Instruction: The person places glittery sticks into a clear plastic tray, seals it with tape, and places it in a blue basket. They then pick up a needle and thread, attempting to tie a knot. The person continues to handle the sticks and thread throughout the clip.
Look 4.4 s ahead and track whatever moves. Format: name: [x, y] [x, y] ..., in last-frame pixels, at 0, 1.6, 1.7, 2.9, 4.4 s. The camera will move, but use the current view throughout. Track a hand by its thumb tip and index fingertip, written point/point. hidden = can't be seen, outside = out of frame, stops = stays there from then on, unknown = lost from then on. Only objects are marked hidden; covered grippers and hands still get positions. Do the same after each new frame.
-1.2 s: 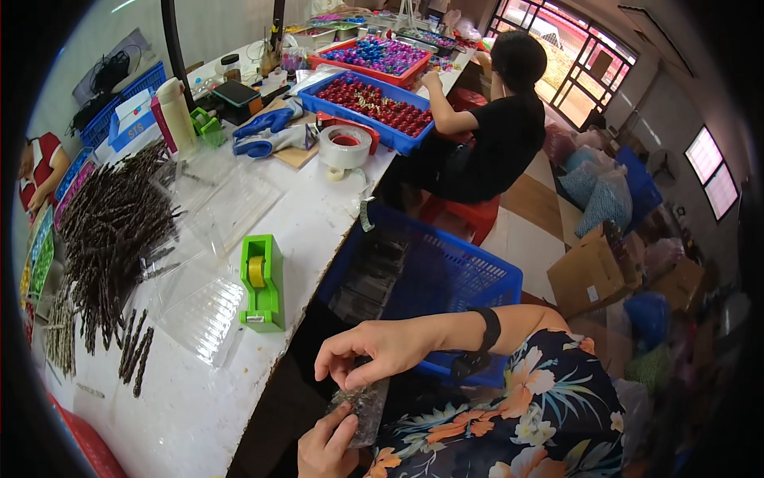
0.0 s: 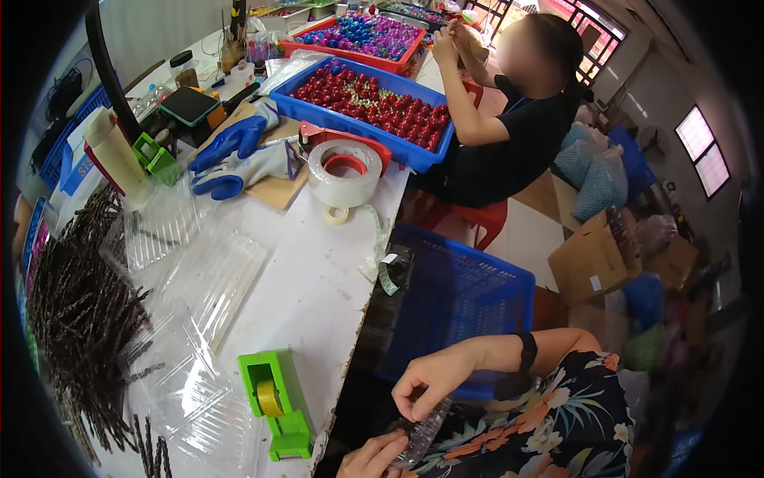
clear plastic tray of glittery sticks: [420, 433] [480, 412] [479, 413] [422, 386] hidden
left hand: [397, 462]/[405, 439] [453, 433]/[463, 419] [454, 433]/[464, 421] [405, 399]/[378, 372] [420, 397]/[416, 375]
right hand: [413, 419]/[412, 422] [489, 374]/[475, 382] [489, 379]/[477, 385] [446, 365]/[432, 322] [470, 187]/[476, 184]

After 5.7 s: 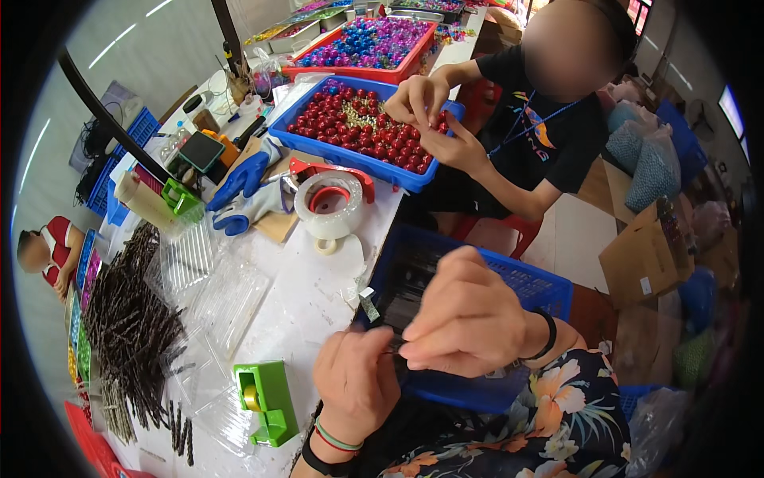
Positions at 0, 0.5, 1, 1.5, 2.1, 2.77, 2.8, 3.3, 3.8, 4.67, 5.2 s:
white thread: [396, 350] [409, 153] [402, 168] [366, 357] [344, 384] [307, 386] [306, 386] [282, 386] [274, 410] [303, 476] outside
left hand: [381, 347]/[379, 327] [323, 375]/[337, 376] [326, 383]/[326, 372] [373, 380]/[333, 359] [312, 394]/[298, 378] [350, 388]/[351, 384] [348, 388]/[348, 383] [310, 427]/[285, 397] [307, 445]/[307, 438] [326, 476]/[323, 474] outside
right hand: [413, 354]/[419, 343] [434, 149]/[442, 124] [412, 160]/[407, 159] [385, 341]/[359, 325] [355, 385]/[355, 379] [380, 368]/[377, 365] [385, 361]/[378, 356] [329, 380]/[312, 366] [314, 406]/[321, 398] [313, 436]/[302, 426] [306, 477]/[304, 474]

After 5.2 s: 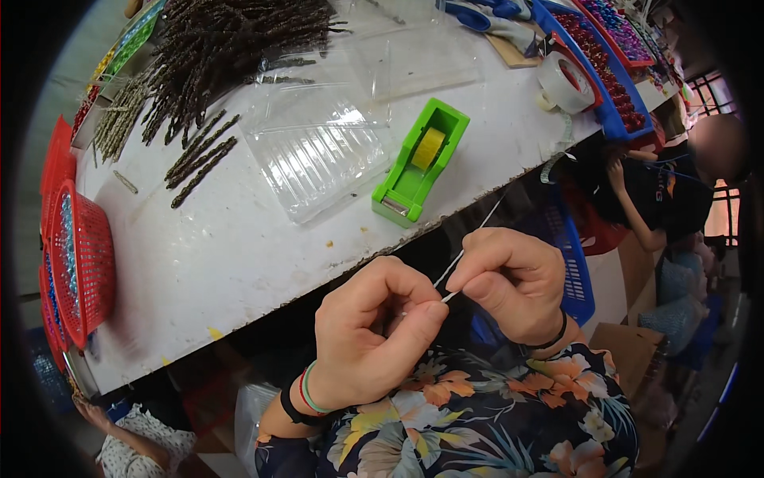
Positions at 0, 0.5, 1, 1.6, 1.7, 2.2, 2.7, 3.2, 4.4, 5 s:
white thread: [449, 295] [429, 289] [434, 275] [414, 246] [414, 244] [363, 252] [213, 346] [154, 382] [107, 374] [210, 343]
left hand: [433, 307]/[422, 301] [416, 299]/[407, 296] [410, 297]/[404, 294] [397, 269]/[391, 266] [395, 274]/[387, 271] [312, 306]/[313, 303] [75, 397]/[80, 397] [98, 361]/[101, 360] [103, 355]/[104, 358] [196, 353]/[192, 351]
right hand: [453, 283]/[452, 277] [430, 278]/[433, 271] [443, 260]/[432, 256] [429, 241]/[427, 234] [434, 239]/[435, 234] [406, 221]/[392, 213] [347, 252]/[333, 236] [337, 260]/[325, 254] [366, 235]/[357, 229] [251, 342]/[244, 319]

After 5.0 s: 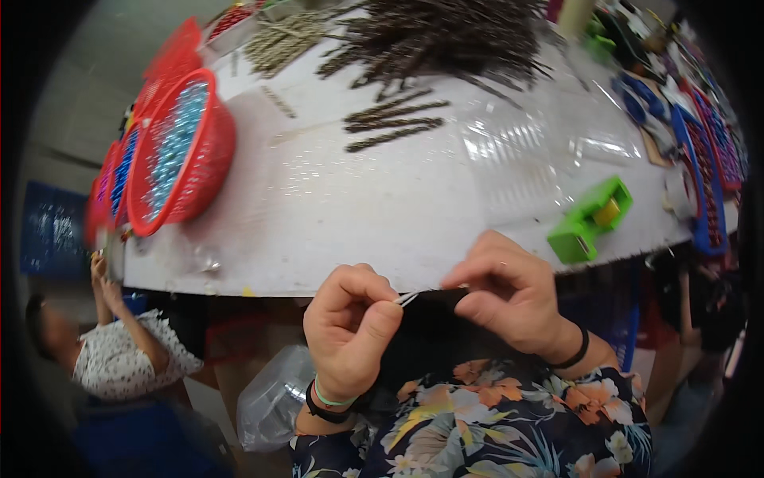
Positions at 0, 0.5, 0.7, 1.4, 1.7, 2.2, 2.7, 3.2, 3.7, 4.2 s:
white thread: [408, 298] [490, 324] [521, 326] [622, 360] [628, 362] [626, 360] [626, 353] [635, 336] [641, 326] [642, 326]
metal needle: hidden hidden hidden hidden [639, 350] [640, 361] [642, 352] [643, 345] [644, 337] [646, 333]
left hand: [391, 303]/[384, 299] [474, 324]/[469, 322] [512, 325]/[508, 323] [621, 359]/[621, 356] [626, 359]/[627, 355] [623, 361]/[624, 355] [621, 355]/[624, 349] [633, 332]/[635, 327] [639, 323]/[641, 312] [639, 322]/[642, 311]
right hand: [454, 311]/[457, 287] [507, 322]/[502, 318] [533, 326]/[536, 324] [626, 364]/[627, 360] [630, 365]/[631, 364] [630, 368]/[637, 365] [631, 363]/[638, 360] [659, 343]/[651, 326] [648, 345]/[633, 339] [649, 343]/[634, 335]

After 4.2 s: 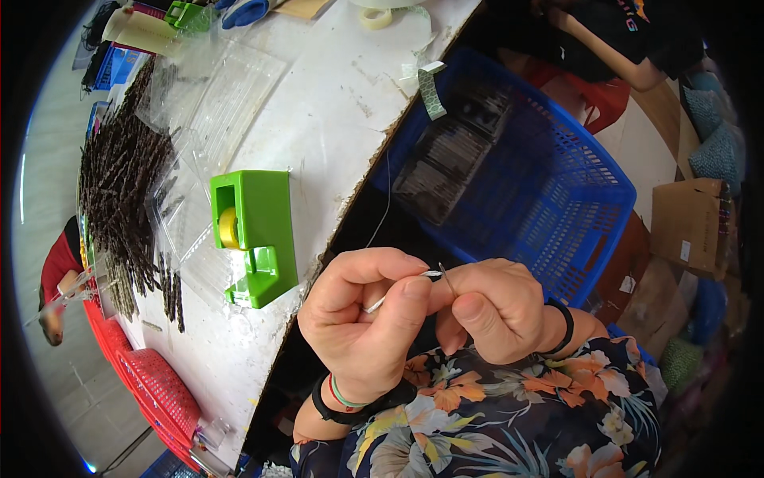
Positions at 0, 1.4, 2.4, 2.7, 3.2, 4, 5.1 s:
white thread: [431, 274] [421, 276] [425, 278] [424, 280] [418, 284] [426, 278] [436, 287]
metal needle: [448, 280] [433, 282] [434, 288] [434, 291] [432, 292] [488, 240] [473, 245]
left hand: [416, 277]/[401, 261] [395, 276]/[389, 273] [408, 278]/[398, 268] [409, 277]/[399, 267] [412, 281]/[403, 261] [416, 285]/[404, 273] [417, 283]/[407, 276]
right hand: [456, 306]/[421, 305] [433, 301]/[412, 302] [432, 305]/[415, 306] [430, 309]/[414, 308] [427, 308]/[415, 308] [441, 283]/[435, 269] [434, 294]/[434, 277]

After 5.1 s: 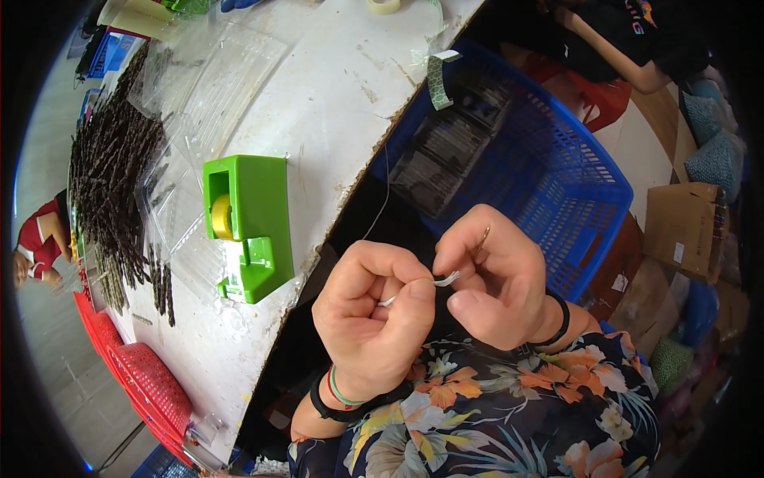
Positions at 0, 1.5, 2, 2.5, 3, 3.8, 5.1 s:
white thread: [445, 281] [342, 343] [237, 398] [233, 440] [247, 422] [211, 436] [548, 144]
metal needle: [483, 238] [415, 311] hidden hidden hidden hidden [570, 121]
left hand: [425, 276]/[415, 269] [362, 334]/[354, 321] [221, 401]/[223, 400] [201, 443]/[201, 444] [216, 423]/[216, 421] [192, 434]/[197, 434] [547, 134]/[547, 146]
right hand: [442, 288]/[443, 270] [375, 327]/[380, 319] [334, 329]/[322, 307] [329, 326]/[325, 318] [317, 322]/[320, 313] [325, 343]/[320, 342] [550, 140]/[548, 144]

